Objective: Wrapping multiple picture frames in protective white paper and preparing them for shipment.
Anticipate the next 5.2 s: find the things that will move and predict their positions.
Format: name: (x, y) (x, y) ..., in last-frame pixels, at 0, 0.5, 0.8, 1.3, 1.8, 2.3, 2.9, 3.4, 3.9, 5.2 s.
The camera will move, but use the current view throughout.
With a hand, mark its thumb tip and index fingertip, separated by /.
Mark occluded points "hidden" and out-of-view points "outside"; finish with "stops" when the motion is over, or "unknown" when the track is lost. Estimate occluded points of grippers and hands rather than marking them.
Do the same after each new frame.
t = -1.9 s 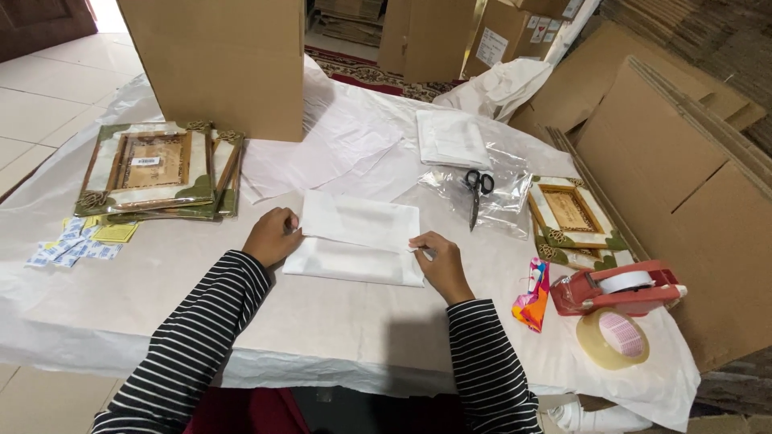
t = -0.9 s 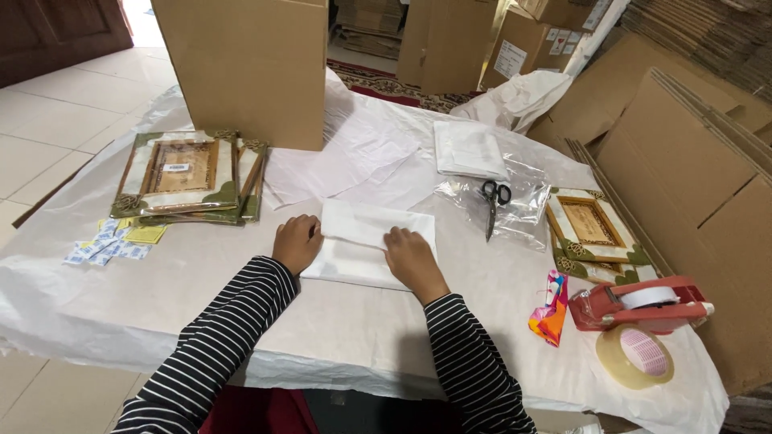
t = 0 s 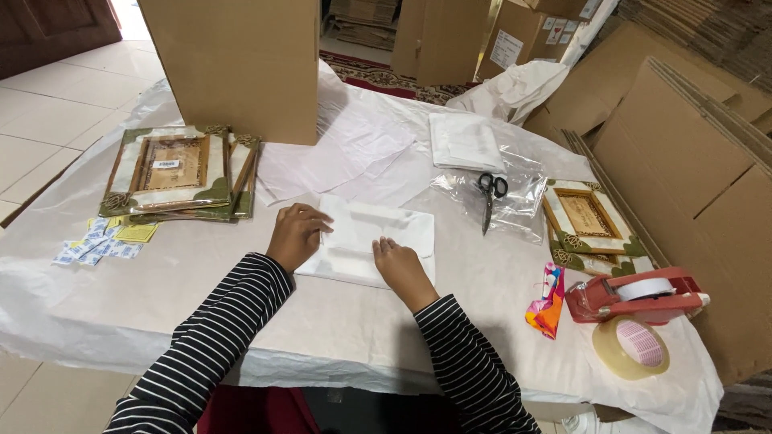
white paper-wrapped frame: (370, 242) (370, 243) (369, 243) (370, 243) (385, 263) stops
left hand: (316, 232)/(328, 233) (315, 232)/(325, 235) (314, 231)/(324, 235) (325, 239)/(325, 236) (337, 281)/(346, 270) (337, 296)/(349, 280) stops
right hand: (392, 259)/(376, 246) (422, 263)/(414, 253) (420, 263)/(413, 257) (391, 293)/(412, 262) (431, 293)/(442, 266) (614, 288)/(635, 299) (624, 283)/(636, 296) (600, 287)/(608, 296) (591, 281)/(604, 293) (594, 282)/(582, 286)

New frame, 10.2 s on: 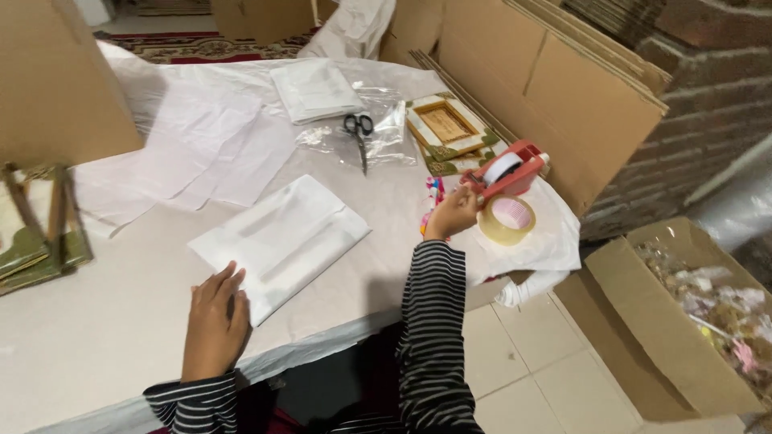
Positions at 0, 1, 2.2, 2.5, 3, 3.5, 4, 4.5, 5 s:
white paper-wrapped frame: (280, 245) (272, 245) (275, 245) (275, 246) (272, 247) stops
left hand: (242, 294)/(244, 271) (235, 295)/(237, 270) (253, 291)/(272, 262) (253, 292)/(270, 261) (248, 294)/(264, 267) (244, 284)/(256, 270) (246, 281)/(263, 281) (256, 280)/(265, 278) (256, 275)/(264, 275)
right hand: (467, 183)/(456, 187) (301, 251)/(293, 226) (305, 259)/(296, 247) (307, 257)/(298, 250) (297, 275)/(298, 238) (281, 312)/(291, 251) (276, 313)/(277, 258) (288, 285)/(298, 251) (280, 268)/(292, 235)

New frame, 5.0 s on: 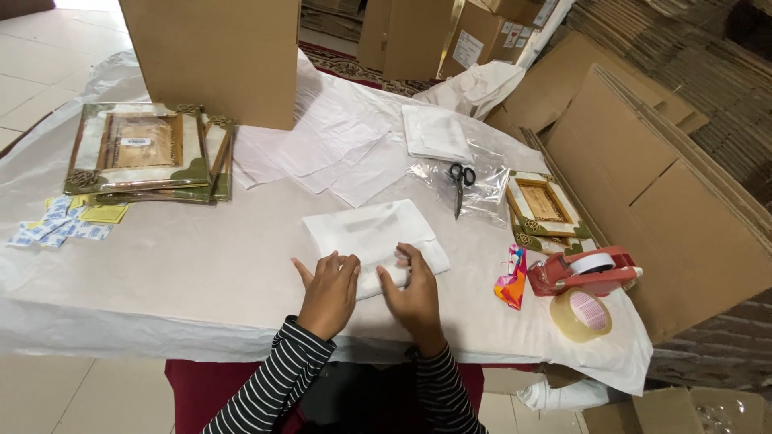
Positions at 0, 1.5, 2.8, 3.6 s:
left hand: (357, 267)/(359, 270) (369, 261)/(357, 262) (353, 273)/(356, 259) (339, 273)/(339, 252)
right hand: (380, 270)/(399, 246) (396, 252)/(406, 248) (393, 272)/(383, 261) (425, 231)/(435, 232)

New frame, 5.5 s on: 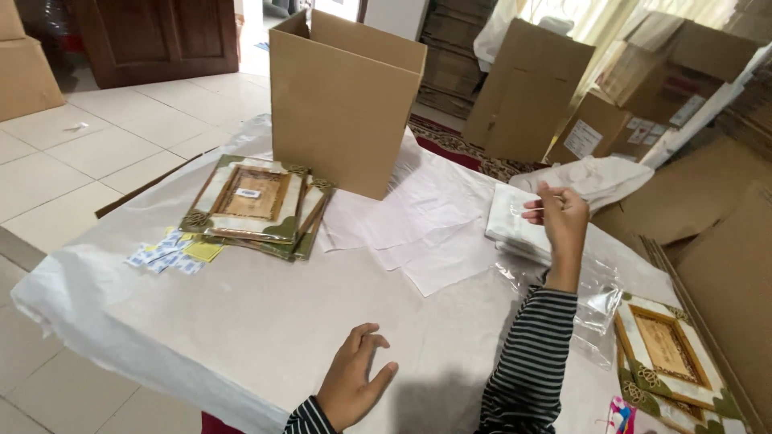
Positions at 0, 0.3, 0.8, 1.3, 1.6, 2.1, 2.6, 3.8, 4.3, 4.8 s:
green and gold picture frame: (247, 198) (247, 198) (242, 203) (245, 200) (246, 198) (245, 200) (244, 198) (242, 197) (225, 209) (229, 234)
white wrapping paper sheet: (440, 235) (440, 235) (426, 244) (423, 245) (428, 238) (418, 238) (417, 236) (412, 292) (402, 310) (432, 315)
left hand: (394, 363)/(387, 349) (387, 363)/(382, 349) (232, 254)/(199, 237) (221, 232)/(177, 224) (222, 232)/(179, 224) (228, 235)/(195, 227) (226, 237)/(195, 231) (252, 234)/(240, 221) (227, 233)/(208, 242) (238, 258)/(186, 242)
right hand: (538, 186)/(534, 196) (414, 233)/(426, 227) (380, 262)/(387, 250) (379, 267)/(390, 246) (382, 274)/(395, 252) (389, 356)/(405, 323) (370, 311)/(383, 286) (364, 425)/(368, 410) (459, 348)/(488, 330) (520, 370)/(532, 358)

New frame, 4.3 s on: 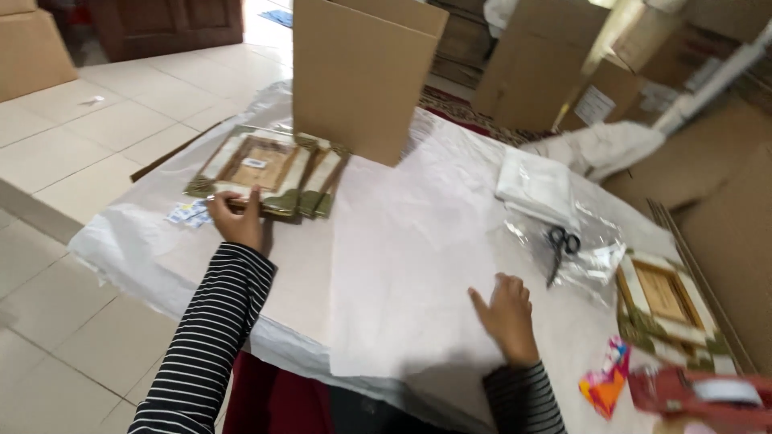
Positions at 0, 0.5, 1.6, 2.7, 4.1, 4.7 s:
green and gold picture frame: (253, 166) (262, 188) (459, 263) (454, 254) stops
white wrapping paper sheet: (416, 259) (444, 264) stops
left hand: (256, 189)/(240, 197) (270, 209)/(224, 193) (466, 290)/(452, 277) (415, 245)/(406, 209) (385, 251)/(377, 232) (370, 273)/(378, 255)
right hand: (469, 290)/(495, 276) (524, 310)/(535, 300) (522, 329)/(522, 329) (518, 338)/(520, 324) (514, 312)/(533, 307) (503, 284)/(511, 278)

